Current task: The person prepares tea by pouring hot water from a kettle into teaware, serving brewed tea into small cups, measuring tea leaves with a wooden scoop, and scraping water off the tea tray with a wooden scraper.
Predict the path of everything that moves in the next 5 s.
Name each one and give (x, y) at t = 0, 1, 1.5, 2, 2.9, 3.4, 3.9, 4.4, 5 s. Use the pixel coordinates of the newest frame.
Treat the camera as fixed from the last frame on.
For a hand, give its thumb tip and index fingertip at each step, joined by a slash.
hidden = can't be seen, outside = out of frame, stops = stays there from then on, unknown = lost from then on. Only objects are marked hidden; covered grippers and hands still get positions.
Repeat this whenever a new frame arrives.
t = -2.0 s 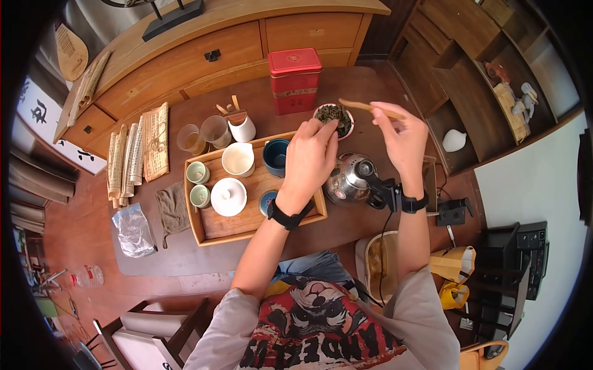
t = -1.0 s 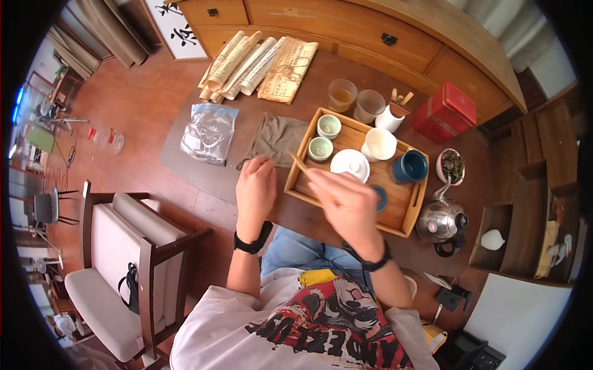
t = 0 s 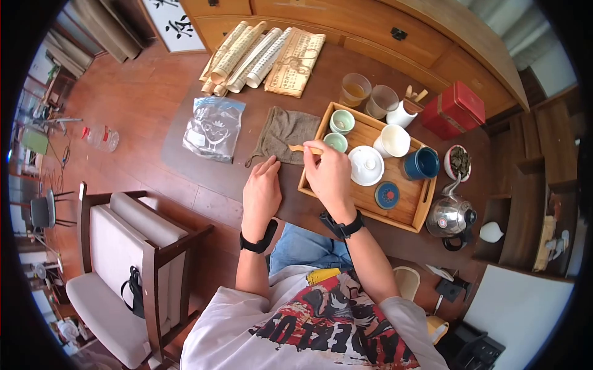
light bamboo tea scoop: (305, 149) (443, 192) (440, 104) (423, 99) stops
blue lid with red flower: (387, 194) (387, 194) (387, 194) (392, 196) (434, 166) (437, 166) (433, 165) (434, 208) (438, 205)
blue ceramic tea jar: (421, 164) (421, 164) (421, 164) (421, 164) (421, 164) (421, 164) (425, 169) (425, 211) (426, 204)
left hand: (274, 173)/(279, 164) (372, 206)/(379, 198) (394, 223)/(402, 211) (389, 214)/(396, 198) (434, 166)/(438, 160) (432, 172)/(442, 151) (413, 172)/(438, 137) (413, 212)/(441, 176) (380, 177)/(382, 152)
right hand: (307, 149)/(308, 147) (447, 204)/(450, 195) (444, 101)/(441, 102) (456, 140)/(461, 132) (433, 206)/(440, 194) (422, 196)/(441, 180) (405, 175)/(443, 157) (403, 216)/(446, 191) (428, 224)/(461, 194)

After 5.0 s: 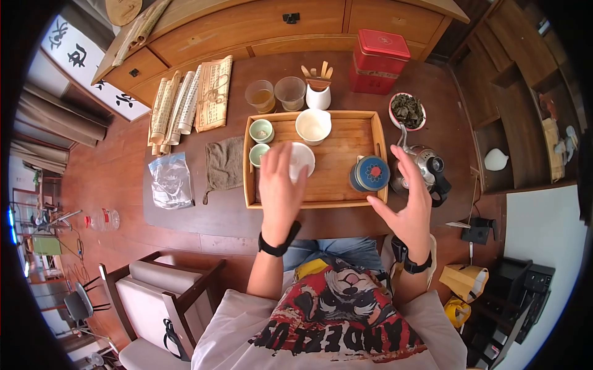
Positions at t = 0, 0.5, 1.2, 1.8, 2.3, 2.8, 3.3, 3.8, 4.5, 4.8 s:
white lidded gaiwan: (298, 162) (298, 162) (304, 168) (332, 184) (327, 187) stops
white spouted tea pitcher: (313, 126) (313, 126) (313, 126) (313, 126) (316, 127) (297, 184) stops
small celadon teacup: (261, 130) (261, 130) (261, 130) (261, 130) (261, 130) (261, 130) (261, 130) (261, 130) (264, 132) (265, 146)
small celadon teacup: (258, 154) (258, 154) (258, 154) (258, 154) (258, 154) (258, 154) (261, 155) (266, 177) (264, 191) (264, 191)
left hand: (306, 168)/(295, 145) (293, 168)/(288, 154) (313, 184)/(296, 137) (336, 192)/(315, 141) (320, 142)/(298, 101) (299, 200)/(275, 155) (269, 168)/(243, 134) (270, 189)/(249, 149) (263, 148)/(258, 121) (261, 159)/(262, 133)
right hand: (372, 196)/(394, 150) (319, 183)/(327, 150) (326, 184)/(332, 151) (355, 164)/(358, 127) (327, 135)/(332, 104) (331, 169)/(323, 140) (318, 174)/(309, 153) (315, 175)/(312, 156) (319, 181)/(314, 165) unknown

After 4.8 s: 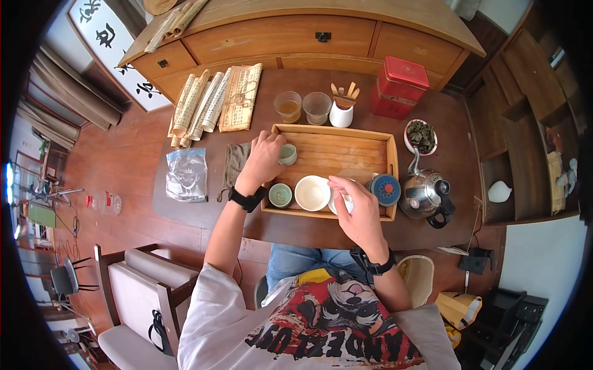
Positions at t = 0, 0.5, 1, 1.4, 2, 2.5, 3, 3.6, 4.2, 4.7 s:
small celadon teacup: (286, 154) (286, 167) (286, 171) stops
brown wooden scraper: (344, 103) (344, 103) (344, 103) (341, 101) (309, 154) (290, 151) (290, 141) (284, 143) (361, 152) (294, 148)
left hand: (281, 166)/(285, 141) (288, 179)/(288, 156) (296, 171)/(287, 149) (306, 182)/(299, 160) (307, 173)/(300, 161) (311, 161)/(314, 155) (266, 168)/(263, 155) stops

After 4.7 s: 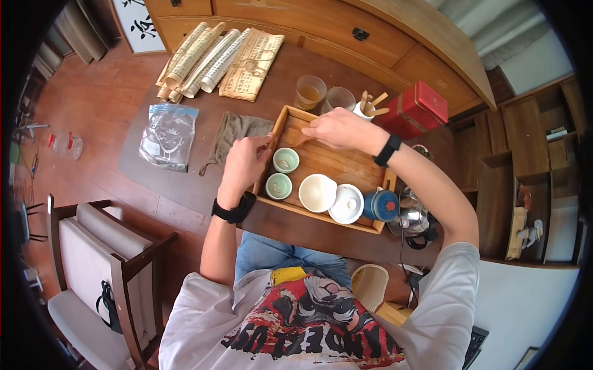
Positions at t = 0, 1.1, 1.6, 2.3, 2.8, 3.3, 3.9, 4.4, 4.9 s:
brown wooden scraper: (304, 138) (364, 172) (291, 128) (364, 158) (378, 160) (373, 174) (387, 156) (380, 171) (383, 186)
right hand: (319, 134)/(315, 132) (375, 168)/(364, 166) (306, 127)/(292, 123) (377, 164)/(380, 161) (381, 163)/(386, 164) (378, 177)/(389, 179) (388, 160)/(394, 161) (388, 175)/(398, 176) (385, 186)/(394, 186)

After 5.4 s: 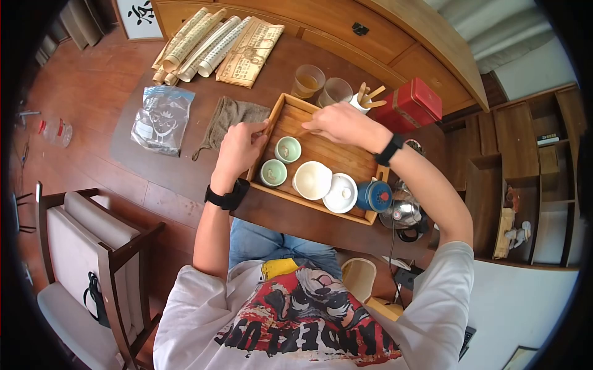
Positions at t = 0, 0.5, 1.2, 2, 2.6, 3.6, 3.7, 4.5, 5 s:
brown wooden scraper: (308, 130) (297, 132) (363, 159) (315, 124) (372, 154) (372, 162) (371, 163) (371, 175) (380, 159)
left hand: (264, 137)/(266, 122) (264, 138)/(266, 123) (264, 137)/(267, 121) (264, 138)/(267, 122) (263, 137)/(267, 120) (263, 137)/(267, 121) (263, 137)/(266, 121) (263, 138)/(268, 122) (287, 163)/(297, 136)
right hand: (318, 131)/(306, 127) (312, 131)/(296, 133) (376, 157)/(365, 157) (333, 129)/(318, 121) (384, 155)/(387, 154) (372, 165)/(384, 166) (372, 168)/(385, 169) (376, 174)/(388, 177) (390, 165)/(390, 168)

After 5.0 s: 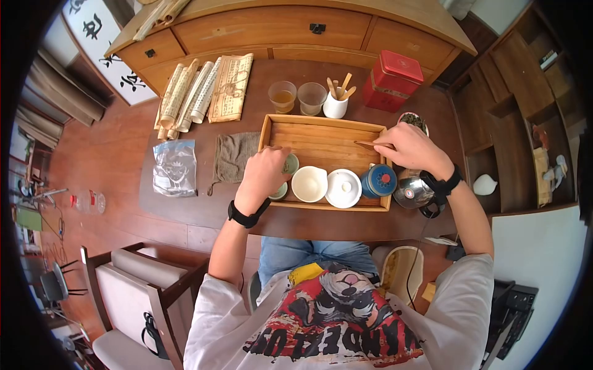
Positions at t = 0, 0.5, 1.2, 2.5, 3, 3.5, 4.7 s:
white spouted tea pitcher: (309, 184) (309, 184) (309, 184) (309, 184) (309, 184) (309, 184) (322, 146)
small celadon teacup: (290, 164) (289, 164) (280, 130) (282, 123) stops
small celadon teacup: (279, 190) (279, 190) (279, 190) (278, 186) (295, 141) (301, 130) (307, 123)
left hand: (286, 175)/(287, 149) (288, 175)/(289, 152) (277, 140)/(275, 117) (276, 199)/(278, 174) (294, 151)/(294, 128) (299, 143)/(297, 125) (322, 160)/(321, 127)
right hand: (378, 146)/(381, 149) (388, 154)/(390, 154) (386, 156)/(385, 155) (382, 159)/(379, 156) (383, 157)/(383, 158) (383, 157)/(384, 160) (381, 157)/(381, 163)

